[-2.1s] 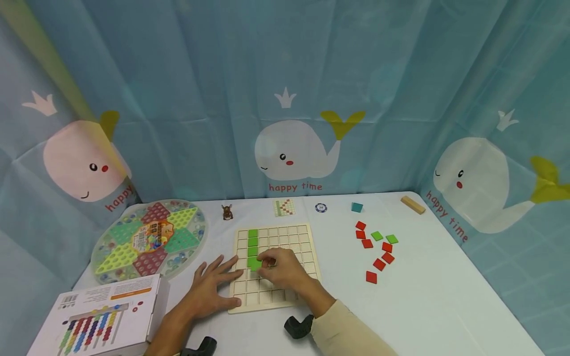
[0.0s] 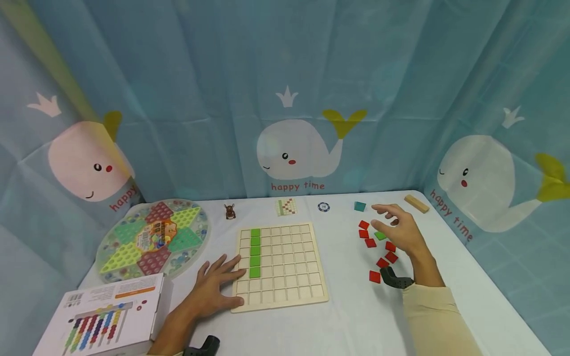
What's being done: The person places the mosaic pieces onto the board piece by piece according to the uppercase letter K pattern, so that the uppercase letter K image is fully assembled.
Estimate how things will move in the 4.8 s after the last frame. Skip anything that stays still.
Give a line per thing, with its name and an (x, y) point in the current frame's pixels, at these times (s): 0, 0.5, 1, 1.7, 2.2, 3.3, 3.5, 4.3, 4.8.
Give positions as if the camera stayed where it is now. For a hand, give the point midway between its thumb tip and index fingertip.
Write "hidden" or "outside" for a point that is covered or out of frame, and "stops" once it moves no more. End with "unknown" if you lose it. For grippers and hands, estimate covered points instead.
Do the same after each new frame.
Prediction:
green square tile: (380, 235) (380, 235) (379, 233) (385, 224) (378, 227) (321, 254) (301, 262) (263, 278) (255, 282)
right hand: (368, 215) (380, 229) (378, 235) (384, 225) (377, 229) (318, 258) (296, 266) (257, 282) (248, 287)

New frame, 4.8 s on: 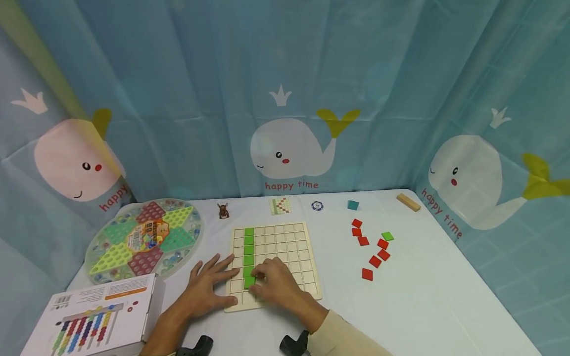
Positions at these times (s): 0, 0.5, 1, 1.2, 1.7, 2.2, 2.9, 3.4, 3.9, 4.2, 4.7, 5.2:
green square tile: (387, 236) (387, 236) (387, 236) (387, 236) (387, 236) (387, 236) (389, 236) (393, 229) (381, 224) (366, 228) (325, 244) (281, 264)
right hand: (242, 286) (254, 270) (300, 250) (325, 242) (367, 230) (385, 234) (390, 239) (393, 233) (381, 227) (366, 232) (323, 248) (277, 268)

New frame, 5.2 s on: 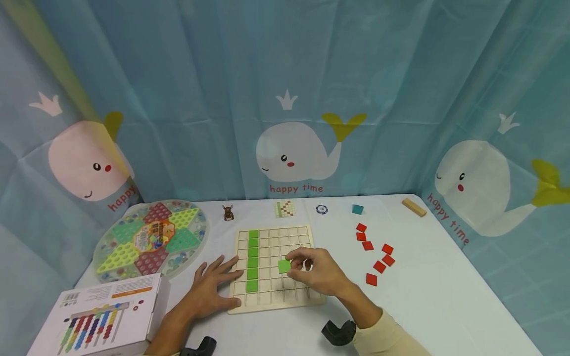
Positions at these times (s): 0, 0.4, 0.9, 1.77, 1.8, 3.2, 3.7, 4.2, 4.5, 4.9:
green square tile: (285, 266) (258, 286) (253, 298) stops
right hand: (281, 271) (256, 292) (248, 303) (271, 277) (274, 275) (371, 228) (370, 232) (363, 229) (363, 228) (358, 229)

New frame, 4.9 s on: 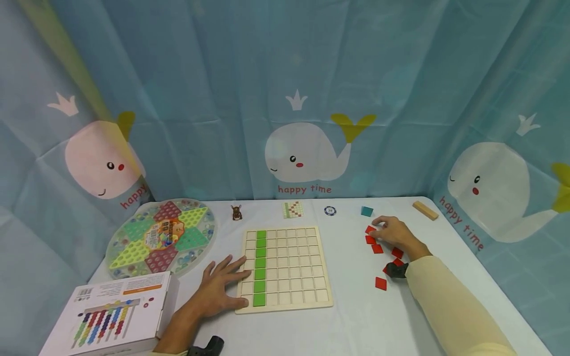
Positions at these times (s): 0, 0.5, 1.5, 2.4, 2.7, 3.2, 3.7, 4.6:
red square tile: (371, 230) (373, 228) (331, 213) (302, 230) stops
right hand: (367, 231) (370, 230) (327, 216) (297, 232) (296, 233) (296, 227) (328, 216) (366, 242)

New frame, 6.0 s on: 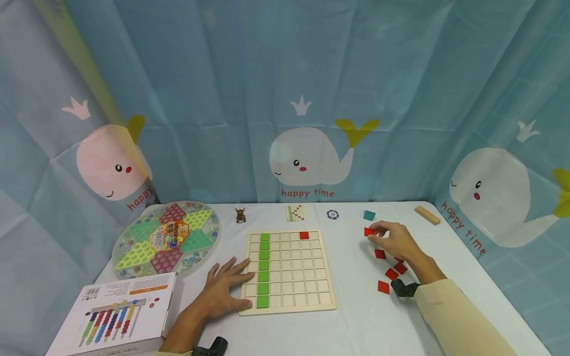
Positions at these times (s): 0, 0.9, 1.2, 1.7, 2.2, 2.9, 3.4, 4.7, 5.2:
red square tile: (370, 231) (332, 225) (312, 230) (298, 243) stops
red square tile: (380, 254) (380, 254) (380, 254) (380, 254) (380, 254) (380, 254) (380, 254) (378, 238) (367, 232)
right hand: (365, 235) (326, 228) (306, 233) (292, 244) (289, 245) (323, 238) (365, 236) (377, 242) (364, 235)

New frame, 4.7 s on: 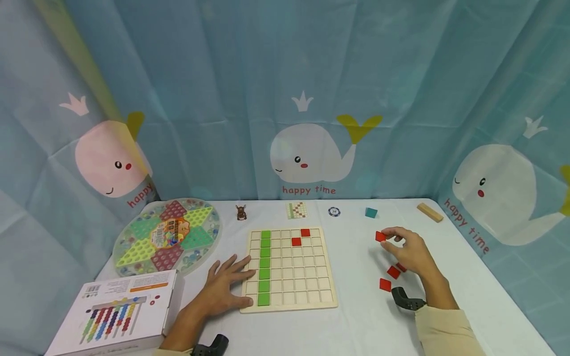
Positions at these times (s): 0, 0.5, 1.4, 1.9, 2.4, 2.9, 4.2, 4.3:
red square tile: (380, 236) (369, 230) (302, 237) (289, 250) stops
right hand: (379, 240) (366, 233) (296, 241) (283, 252) (281, 252) (299, 244) (401, 251) (403, 255)

